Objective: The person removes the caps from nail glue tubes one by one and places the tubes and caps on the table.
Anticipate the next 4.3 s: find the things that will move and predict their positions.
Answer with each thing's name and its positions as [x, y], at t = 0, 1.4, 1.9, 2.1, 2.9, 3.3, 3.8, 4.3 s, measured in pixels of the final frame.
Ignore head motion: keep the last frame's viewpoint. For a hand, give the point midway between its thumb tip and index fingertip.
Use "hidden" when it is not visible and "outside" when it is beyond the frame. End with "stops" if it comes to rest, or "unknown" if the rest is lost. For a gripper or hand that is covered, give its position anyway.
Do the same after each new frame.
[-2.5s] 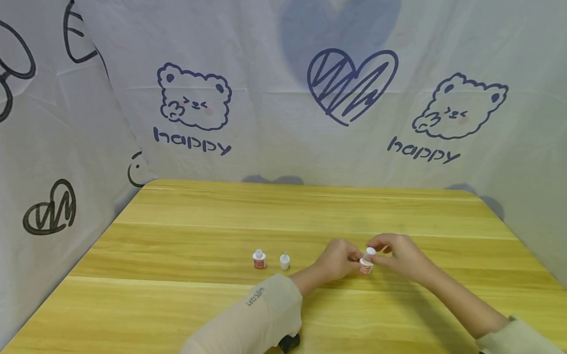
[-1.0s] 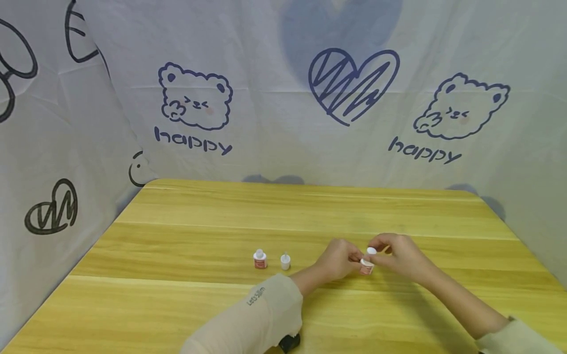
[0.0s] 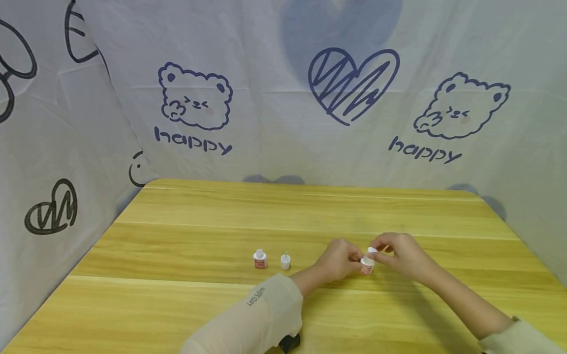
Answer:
right hand: [362, 250] [361, 251] [362, 249] [362, 249] [365, 246] [367, 244] [369, 243] [374, 246]

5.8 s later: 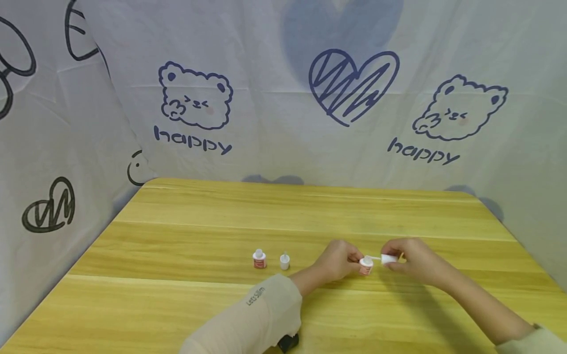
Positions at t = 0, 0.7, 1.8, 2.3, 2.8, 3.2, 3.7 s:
left hand: [359, 261] [359, 261] [359, 262] [360, 262] [359, 263] [360, 262] [357, 249]

